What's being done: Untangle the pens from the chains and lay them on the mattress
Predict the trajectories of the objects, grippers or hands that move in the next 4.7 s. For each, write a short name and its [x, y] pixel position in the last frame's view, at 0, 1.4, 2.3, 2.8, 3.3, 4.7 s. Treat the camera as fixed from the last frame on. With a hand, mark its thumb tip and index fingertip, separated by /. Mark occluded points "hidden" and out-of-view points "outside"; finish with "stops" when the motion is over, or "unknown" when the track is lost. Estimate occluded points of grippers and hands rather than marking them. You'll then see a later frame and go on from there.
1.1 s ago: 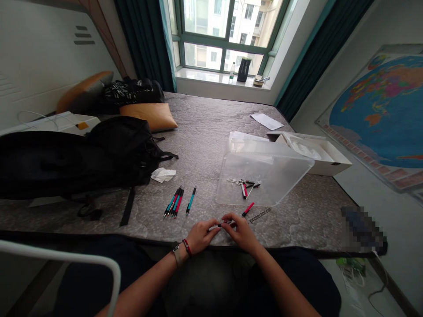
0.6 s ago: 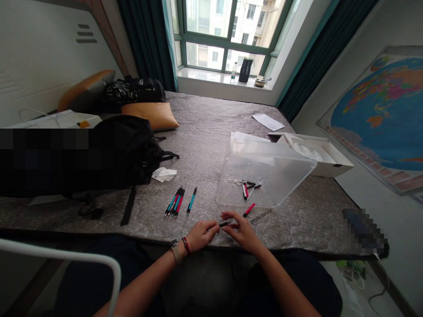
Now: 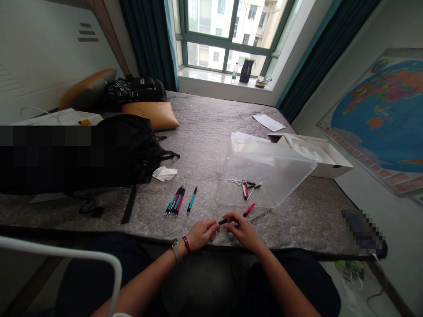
white and black pen: [219, 224] [210, 221] [207, 218] [207, 213] [207, 214] [227, 236]
left hand: [219, 225]/[219, 234] [218, 225]/[220, 221] [215, 221]/[218, 217] [212, 215]/[215, 213] [211, 213]/[215, 211] [235, 239]/[242, 233]
right hand: [224, 225]/[223, 219] [253, 182]/[252, 182] [250, 183]/[249, 184] [248, 185]/[251, 186] [247, 180]/[251, 183] [241, 237]/[239, 232]

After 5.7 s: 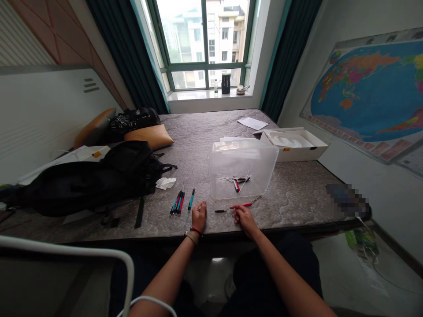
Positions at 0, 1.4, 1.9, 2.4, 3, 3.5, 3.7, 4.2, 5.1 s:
white and black pen: [201, 208] [210, 210] stops
left hand: [206, 202]/[206, 210] [216, 210]/[216, 207] stops
right hand: [234, 210]/[231, 208] [222, 205]/[223, 201] [220, 207]/[218, 206] [217, 210]/[216, 202] [218, 210]/[218, 205] [235, 193]/[233, 191] [231, 182]/[229, 182] [227, 178]/[223, 178] [218, 195]/[217, 195]

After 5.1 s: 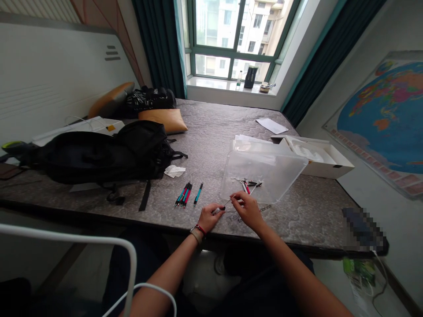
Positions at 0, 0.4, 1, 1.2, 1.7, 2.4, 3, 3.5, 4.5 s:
thin white pen refill: [229, 201] [226, 205] [239, 202] [252, 199] hidden hidden hidden hidden [232, 187]
right hand: [233, 198]/[231, 198] [227, 206]/[225, 207] [240, 207]/[238, 203] [254, 200]/[251, 198] [260, 183]/[255, 180] [258, 181]/[253, 182] [251, 181]/[248, 182] [249, 182]/[248, 182] [231, 187]/[230, 187]

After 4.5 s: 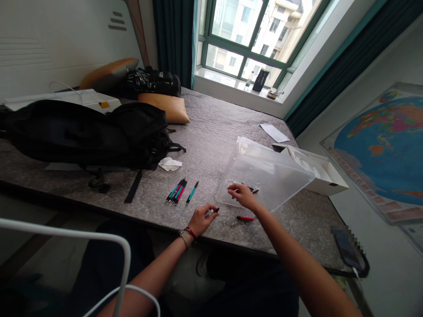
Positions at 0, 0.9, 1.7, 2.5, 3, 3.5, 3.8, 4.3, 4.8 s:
white and black pen: [211, 212] [212, 213] [209, 209] [216, 229] [207, 221] [212, 218] [212, 219] [214, 221] [219, 220]
thin white pen refill: [229, 190] [225, 209] [225, 204] [226, 232] [226, 210] [219, 218] [219, 220] [216, 222] hidden
left hand: [218, 213]/[217, 211] [218, 215]/[218, 211] [217, 211]/[216, 208] [226, 234]/[226, 228] [214, 222]/[220, 213] [212, 222]/[216, 216] [212, 222]/[215, 214] [212, 222]/[218, 219] [219, 224]/[221, 220]
right hand: [228, 191]/[227, 190] [227, 206]/[227, 201] [227, 203]/[228, 196] [228, 237]/[222, 229] [234, 223]/[228, 213] [228, 225]/[222, 221] [228, 225]/[222, 223] [218, 222]/[220, 223] [223, 213]/[221, 216]

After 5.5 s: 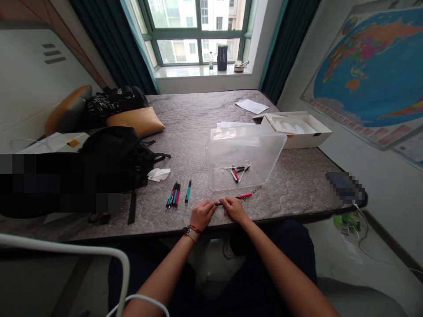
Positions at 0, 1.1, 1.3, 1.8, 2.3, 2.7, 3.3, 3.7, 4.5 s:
white and black pen: [218, 203] [218, 204] [219, 203] [220, 204] [219, 204] [218, 204] [216, 202] [213, 200] [200, 198]
left hand: [217, 207]/[218, 203] [217, 207]/[218, 203] [217, 207]/[218, 203] [218, 208]/[217, 203] [217, 208]/[217, 204] [216, 208]/[216, 204] [216, 207]/[213, 201] [214, 202]/[214, 196] [202, 200]/[202, 198]
right hand: [221, 200]/[224, 208] [222, 199]/[225, 207] [221, 201]/[221, 202] [221, 202]/[222, 203] [220, 204]/[221, 204] [221, 201]/[222, 206] [227, 193]/[227, 202] [223, 200]/[222, 206] [230, 169]/[229, 168]

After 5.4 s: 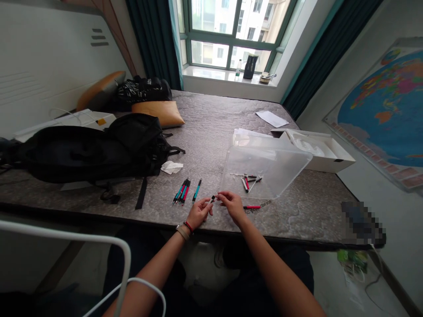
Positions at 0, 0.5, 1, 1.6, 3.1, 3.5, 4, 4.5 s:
white and black pen: [211, 201] [214, 203] [214, 204] [216, 207] [219, 209] [219, 210] [220, 211] [209, 200]
left hand: [213, 204]/[214, 202] [215, 208]/[216, 204] [216, 208]/[216, 207] [218, 211]/[218, 210] [220, 213]/[220, 212] [221, 214]/[221, 213] [220, 215]/[220, 213] [211, 201]/[211, 206]
right hand: [221, 195]/[219, 193] [218, 198]/[217, 197] [219, 200]/[216, 199] [220, 200]/[222, 210] [222, 202]/[225, 213] [224, 203]/[225, 212] stops

